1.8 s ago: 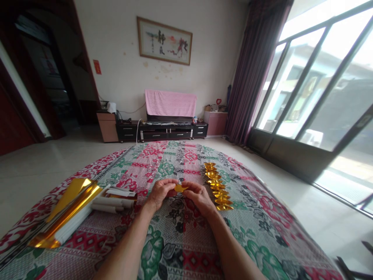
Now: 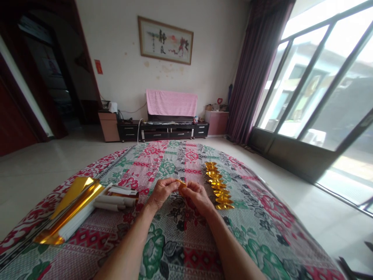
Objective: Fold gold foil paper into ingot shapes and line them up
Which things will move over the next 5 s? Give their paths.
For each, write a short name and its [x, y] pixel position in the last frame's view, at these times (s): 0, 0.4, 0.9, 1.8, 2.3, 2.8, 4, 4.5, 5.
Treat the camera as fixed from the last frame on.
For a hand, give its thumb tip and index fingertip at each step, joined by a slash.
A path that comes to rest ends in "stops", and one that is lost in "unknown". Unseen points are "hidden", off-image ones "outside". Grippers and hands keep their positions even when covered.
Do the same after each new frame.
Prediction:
small folded gold foil piece: [182, 185] [181, 197] [180, 198] [179, 198] [178, 199] [177, 198] [179, 196] [180, 187] [180, 186]
left hand: [179, 183]/[183, 183] [182, 190]/[180, 197] [182, 191]/[182, 196] [181, 189]/[182, 199] [183, 189]/[181, 198] [182, 187]/[178, 198] [180, 190]/[181, 193] [176, 186]/[177, 187] [176, 185]/[176, 184]

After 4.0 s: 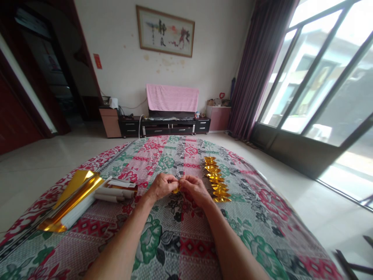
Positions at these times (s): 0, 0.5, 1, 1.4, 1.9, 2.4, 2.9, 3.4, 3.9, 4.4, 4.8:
small folded gold foil piece: [177, 189] [177, 180] stops
left hand: [178, 183]/[179, 186] [174, 180]/[175, 181] [174, 178]/[174, 177] [176, 177]/[176, 176] [174, 174]/[177, 174] [178, 179]/[178, 178] [176, 179]/[179, 177] [172, 174]/[177, 175] [178, 185]/[180, 184] [179, 182]/[179, 179] [179, 183]/[179, 178]
right hand: [181, 180]/[180, 183] [184, 178]/[183, 179] [183, 177]/[184, 178] [185, 175]/[186, 177] [186, 175]/[187, 177] [182, 177]/[185, 179] [183, 177]/[185, 180] [184, 178]/[186, 179] [182, 179]/[182, 178] [179, 179]/[179, 179] [179, 179]/[179, 178]

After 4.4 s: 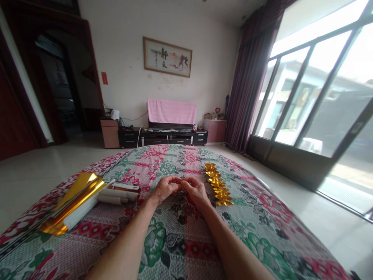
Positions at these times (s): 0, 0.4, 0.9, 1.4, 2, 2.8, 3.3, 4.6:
left hand: [182, 185]/[182, 182] [182, 185]/[181, 182] [180, 186]/[183, 179] [181, 184]/[187, 182] [180, 181]/[184, 179] [177, 179]/[180, 174] stops

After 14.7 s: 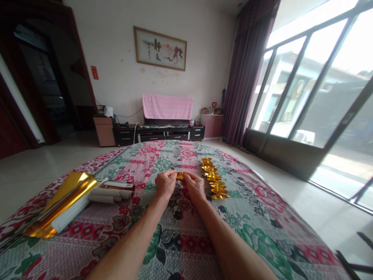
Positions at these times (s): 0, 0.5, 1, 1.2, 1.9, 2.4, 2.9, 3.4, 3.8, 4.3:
small folded gold foil piece: [180, 176] [180, 176] [180, 176] [180, 175] [177, 174] [183, 169] [179, 173] [180, 177] stops
left hand: [175, 173]/[177, 171] [175, 173]/[177, 170] [174, 174]/[176, 168] [174, 174]/[176, 167] [173, 170]/[173, 164] [181, 175]/[181, 176] [173, 175]/[175, 175] [174, 174]/[176, 171] stops
right hand: [185, 173]/[181, 173] [184, 173]/[181, 172] [184, 173]/[181, 172] [184, 173]/[181, 172] [182, 176]/[179, 176] [183, 173]/[182, 175] [182, 174]/[185, 166] [185, 174]/[182, 172] stops

